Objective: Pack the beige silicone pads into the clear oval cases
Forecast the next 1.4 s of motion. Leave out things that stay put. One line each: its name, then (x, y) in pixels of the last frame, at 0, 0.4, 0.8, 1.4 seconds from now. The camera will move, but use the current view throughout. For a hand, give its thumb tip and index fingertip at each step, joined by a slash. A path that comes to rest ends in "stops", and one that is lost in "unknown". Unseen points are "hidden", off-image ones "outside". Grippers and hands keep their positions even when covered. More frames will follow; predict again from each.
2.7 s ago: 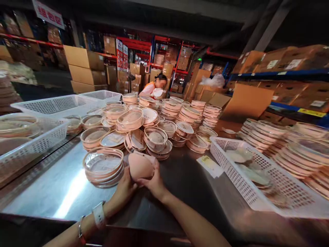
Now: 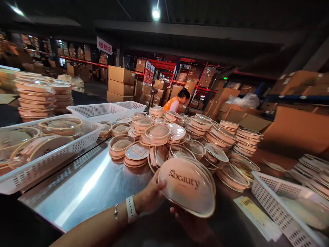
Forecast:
clear oval case: (186, 187) (180, 185) (174, 183) (175, 187)
beige silicone pad: hidden hidden (174, 182) (175, 190)
left hand: (168, 184)/(172, 169) (175, 203)/(180, 184) (165, 186)/(167, 172) (159, 185)/(165, 171)
right hand: (197, 203)/(176, 198) (177, 201)/(170, 214) (203, 197)/(202, 213) (198, 186)/(196, 203)

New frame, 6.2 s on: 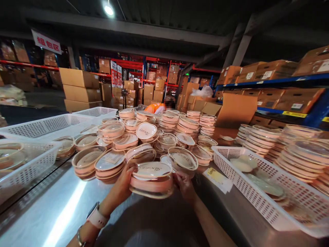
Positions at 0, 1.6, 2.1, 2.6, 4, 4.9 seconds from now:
clear oval case: (152, 180) (150, 188) (123, 173) (97, 159) stops
beige silicone pad: (152, 183) (150, 187) (163, 168) (162, 181) (160, 180) (145, 215)
small white paper slip: hidden hidden hidden hidden (158, 202) (159, 215)
oval beauty label insert: (152, 169) hidden hidden (101, 158) hidden hidden
left hand: (138, 182)/(140, 170) (133, 166)/(137, 169) unknown
right hand: (169, 177)/(172, 190) (158, 181)/(154, 179) (176, 168)/(176, 165) (172, 175)/(170, 170) unknown

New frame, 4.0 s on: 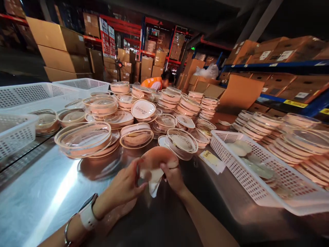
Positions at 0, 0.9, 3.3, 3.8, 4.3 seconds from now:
beige silicone pad: (157, 162) (140, 196) (139, 182) (99, 181) (130, 170)
small white paper slip: (154, 183) (154, 195) (155, 174) (151, 170) (164, 155)
left hand: (144, 180)/(145, 164) (142, 168)/(154, 188) (140, 164)/(145, 169) (117, 153)/(114, 159) (135, 153)/(130, 157)

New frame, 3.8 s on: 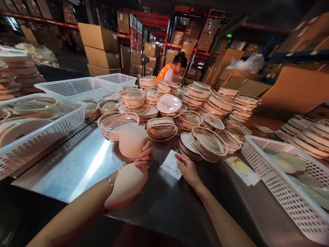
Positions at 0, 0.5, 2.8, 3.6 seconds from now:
clear oval case: (117, 124) (117, 124) (117, 124) (136, 136)
beige silicone pad: (130, 163) (155, 160) (176, 155) (178, 159)
small white paper slip: (172, 164) (188, 152) hidden (172, 143)
left hand: (145, 142)/(142, 148) (160, 146)/(154, 148) (172, 169)/(169, 147) (127, 129)/(126, 123)
right hand: (177, 160)/(173, 155) (198, 152)/(200, 152) (170, 166)/(179, 150) (183, 163)/(180, 154)

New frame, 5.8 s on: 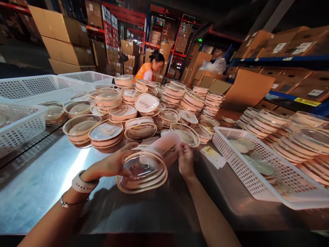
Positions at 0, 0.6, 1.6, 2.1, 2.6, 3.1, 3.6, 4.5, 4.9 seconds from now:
clear oval case: (142, 172) (144, 191) (137, 172) (138, 179) (121, 141) (126, 145) (121, 149) stops
beige silicone pad: (152, 148) (152, 148) (152, 148) (152, 148) (154, 154) (153, 157) (159, 169) (155, 165) (149, 157)
oval beauty label insert: (166, 149) (163, 187) (141, 168) (135, 183) (131, 160) (127, 144) (121, 149) stops
left hand: (134, 176)/(144, 156) (146, 177)/(151, 165) (139, 159)/(141, 152) unknown
right hand: (179, 143)/(176, 144) (162, 154)/(158, 153) (160, 161)/(156, 161) (158, 189)/(158, 197) (161, 153)/(163, 149) (157, 149)/(156, 155) (161, 158)/(159, 158) (171, 150)/(158, 150) (145, 168)/(156, 146)

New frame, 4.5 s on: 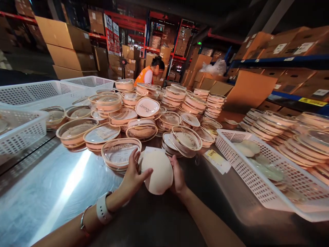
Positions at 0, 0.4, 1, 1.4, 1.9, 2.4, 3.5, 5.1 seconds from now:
clear oval case: (121, 154) (121, 154) (121, 154) (125, 151) (120, 146) (120, 150) hidden (69, 119)
beige silicone pad: (157, 172) (150, 163) (151, 160) (172, 149) (162, 160) (157, 160) hidden (54, 123)
left hand: (150, 165)/(136, 148) (151, 174)/(135, 145) (145, 176)/(148, 153) (122, 159)/(134, 149) (120, 150)/(128, 148) (122, 153)/(127, 151) unknown
right hand: (173, 156)/(159, 155) (146, 175)/(157, 151) (148, 179)/(157, 153) (175, 153)/(180, 146) (165, 167)/(170, 156) (162, 167)/(162, 154) (175, 150)/(172, 153) (150, 172)/(150, 177)

